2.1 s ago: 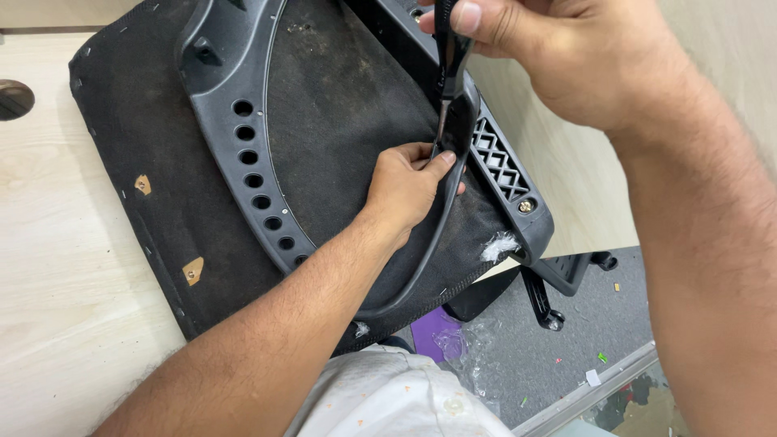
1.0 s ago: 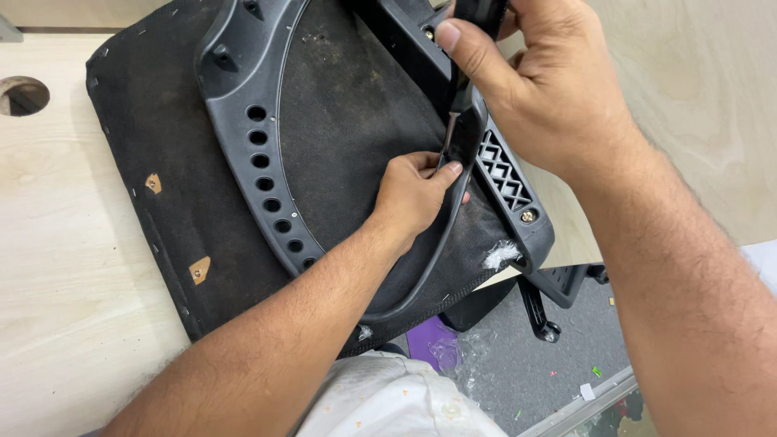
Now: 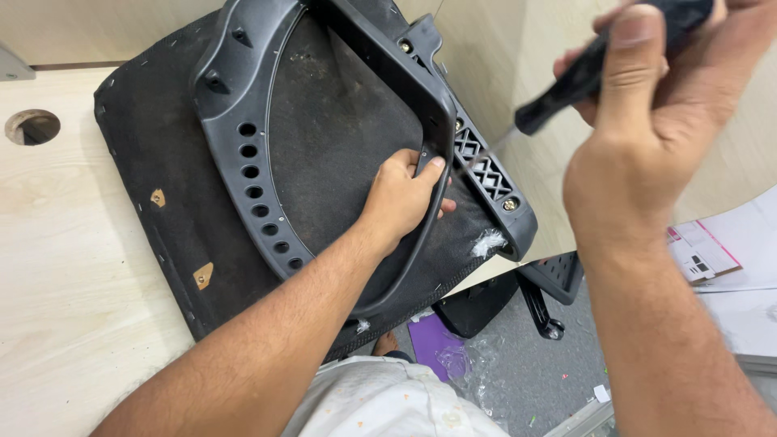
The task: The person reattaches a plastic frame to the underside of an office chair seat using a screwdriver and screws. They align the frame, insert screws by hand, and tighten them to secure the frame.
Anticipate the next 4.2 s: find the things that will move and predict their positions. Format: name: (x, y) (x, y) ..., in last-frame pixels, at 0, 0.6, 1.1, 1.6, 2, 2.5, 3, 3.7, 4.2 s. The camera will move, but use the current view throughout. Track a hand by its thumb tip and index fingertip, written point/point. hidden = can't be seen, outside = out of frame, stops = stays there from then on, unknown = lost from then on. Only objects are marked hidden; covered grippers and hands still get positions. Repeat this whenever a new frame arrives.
black-handled screwdriver: (571, 87) (492, 283) (434, 380) (425, 315) (353, 357) (269, 300) (347, 339) (370, 376) (310, 377)
black plastic armrest frame: (325, 146) (304, 166) (140, 299) (53, 418) outside (148, 337) (125, 272) (130, 250) (119, 251)
black office chair seat: (310, 170) (310, 170) (310, 170) (310, 170) (310, 170) (310, 170) (310, 170) (310, 170) (341, 226)
left hand: (441, 155)/(442, 170) (427, 210)/(392, 170) (238, 324)/(215, 299) outside outside unknown
right hand: (636, 61)/(675, 12) (449, 236)/(441, 194) (374, 395)/(354, 325) (343, 356)/(337, 266) (310, 423)/(304, 376) (191, 325)/(191, 308) (287, 349)/(296, 338) (361, 333)/(369, 319) (323, 308)/(331, 311)

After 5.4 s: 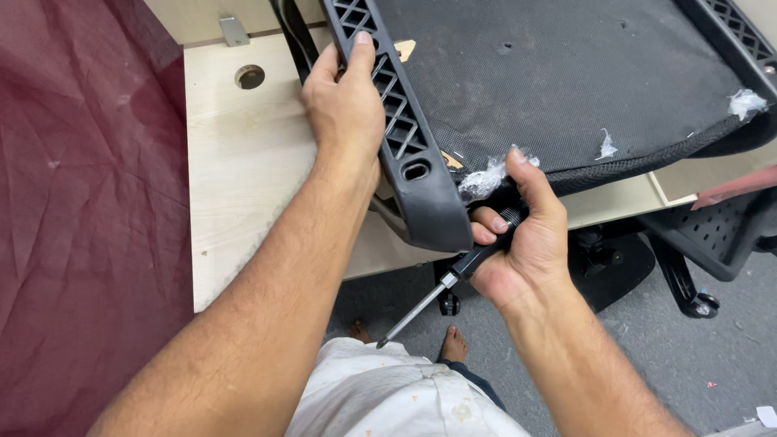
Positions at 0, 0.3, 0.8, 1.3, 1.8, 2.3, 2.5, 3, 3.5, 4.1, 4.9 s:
black-handled screwdriver: (461, 268) (461, 273) (455, 285) (453, 289) (459, 279) (488, 267) (544, 268) hidden hidden hidden hidden
black plastic armrest frame: (370, 73) (376, 67) (368, 72) (376, 85) (381, 89) (377, 78) (371, 69) (360, 76) (365, 88) (335, 101) (319, 124)
black office chair seat: (565, 55) (571, 58) (548, 70) (544, 85) (544, 85) (544, 73) (541, 56) (540, 39) (580, 34) (547, 55) (512, 81)
left hand: (357, 41)/(367, 40) (376, 35)/(325, 14) (389, 72)/(375, 61) (395, 80)/(366, 56) (398, 74)/(355, 52) (400, 77)/(383, 72) (397, 78)/(380, 74) (391, 85)/(377, 78) (385, 101)/(378, 96) (349, 115)/(347, 112) (324, 142)/(328, 143)
right hand: (514, 153)/(507, 174) (509, 157)/(503, 181) (490, 166)/(485, 190) (468, 201)/(453, 226) (458, 211)/(468, 228) (457, 241)/(466, 231) (504, 267)/(513, 240) (523, 274)/(497, 254) (515, 219)/(507, 209) (530, 220)/(529, 202) (751, 160)/(753, 149)

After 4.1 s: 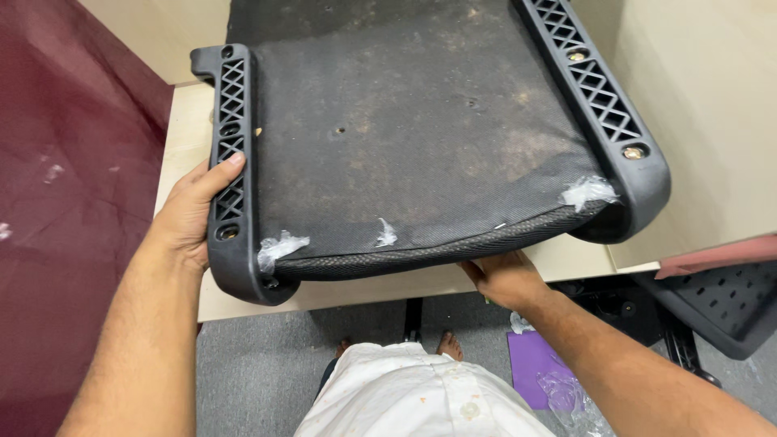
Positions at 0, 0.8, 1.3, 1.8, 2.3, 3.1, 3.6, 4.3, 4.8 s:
black plastic armrest frame: (231, 146) (231, 163) (242, 173) (244, 164) (207, 157) (214, 143) (216, 142) (223, 135) (229, 141)
black office chair seat: (407, 115) (416, 131) (433, 130) (420, 120) (370, 112) (360, 112) stops
brass screw: hidden hidden hidden hidden hidden (382, 96) (362, 43) (200, 206) (212, 216)
brass screw: hidden hidden hidden hidden (529, 123) (349, 103) (309, 71) stops
brass screw: hidden hidden hidden hidden (479, 107) (320, 85) (274, 72) stops
left hand: (237, 159)/(253, 154) (231, 180)/(244, 179) (246, 185)/(260, 187) (249, 175)/(264, 174) (218, 173)/(234, 162) (225, 155)/(237, 146) (229, 152)/(242, 147) (231, 142)/(243, 144) (236, 144)/(244, 141)
right hand: (465, 264)/(470, 245) (711, 222)/(716, 209) (655, 196)/(656, 186) (746, 211)/(751, 200) (563, 131)/(568, 108) (388, 98)/(382, 79) (361, 27)/(355, 30) (202, 199)/(193, 182) (220, 219)/(205, 208)

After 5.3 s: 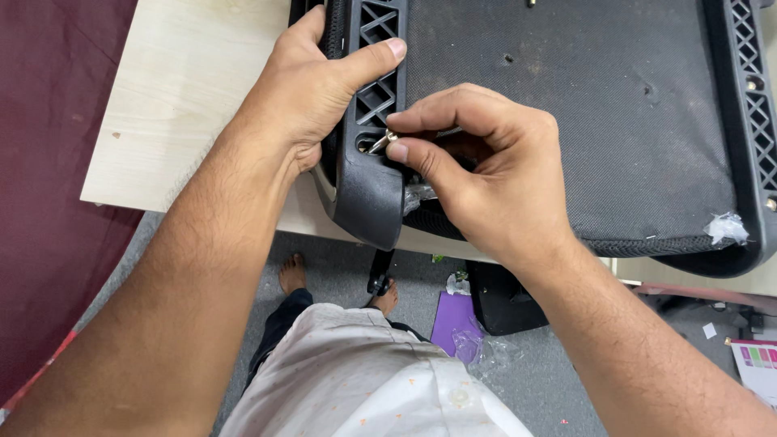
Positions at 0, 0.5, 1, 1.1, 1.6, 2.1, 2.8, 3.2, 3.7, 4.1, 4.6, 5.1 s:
black plastic armrest frame: (374, 55) (376, 56) (373, 34) (374, 31) (374, 28) (372, 32) (373, 27) stops
right hand: (395, 145)/(396, 129) (384, 150)/(386, 130) (373, 147)/(383, 129) (371, 148)/(386, 132) (369, 146)/(391, 130) (360, 157)/(398, 133) (352, 155)/(385, 139) (350, 163)/(384, 140) (368, 172)/(371, 141) (371, 167)/(369, 146) (364, 162)/(370, 145) (356, 170)/(383, 156)

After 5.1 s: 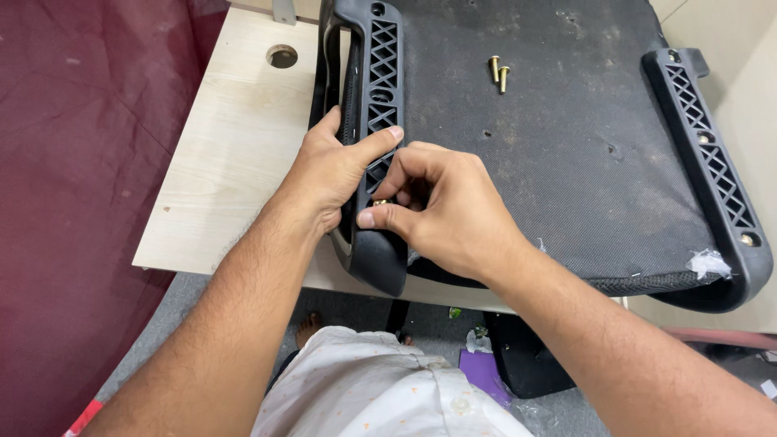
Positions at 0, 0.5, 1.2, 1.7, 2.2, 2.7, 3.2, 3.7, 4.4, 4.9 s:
black plastic armrest frame: (375, 113) (375, 119) (376, 120) (377, 119) (376, 121) (377, 120) (376, 122) (372, 122) (374, 127) (379, 134)
brass screw: (504, 79) (504, 79) (504, 79) (504, 79) (504, 79) (504, 79) (504, 79) (503, 85) (389, 65) (384, 81)
left hand: (395, 135)/(382, 123) (394, 136)/(382, 123) (395, 138)/(383, 126) (397, 139)/(384, 128) (397, 139)/(384, 127) (398, 140)/(385, 128) (397, 143)/(381, 123) (393, 141)/(383, 119) (392, 147)/(352, 107) (404, 163)/(340, 110)
right hand: (366, 221)/(387, 209) (359, 229)/(381, 204) (371, 221)/(388, 206) (371, 228)/(372, 197) (372, 220)/(380, 212) (371, 222)/(388, 211) (500, 75)/(504, 65) (501, 76)/(510, 66) (399, 79)/(399, 63) (396, 98)/(394, 82)

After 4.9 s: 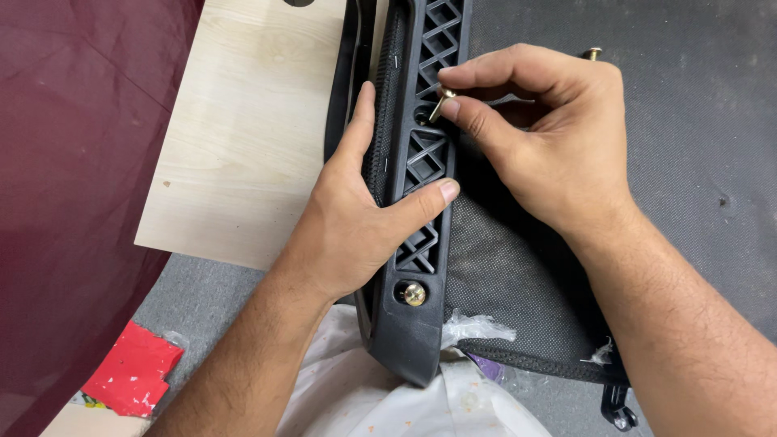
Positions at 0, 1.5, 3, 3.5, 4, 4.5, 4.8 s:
black plastic armrest frame: (418, 140) (406, 135) stops
brass screw: (441, 106) (418, 108) (414, 114) stops
left hand: (446, 192)/(367, 94) (433, 188)/(357, 95) (432, 185)/(373, 91) (432, 185)/(376, 87) (429, 184)/(376, 86) (430, 186)/(387, 85) (430, 186)/(387, 85)
right hand: (449, 102)/(450, 79) (405, 121)/(433, 102) (413, 130)/(417, 98) (397, 121)/(419, 106) (404, 129)/(425, 109) (411, 134)/(413, 110) (404, 134)/(417, 102)

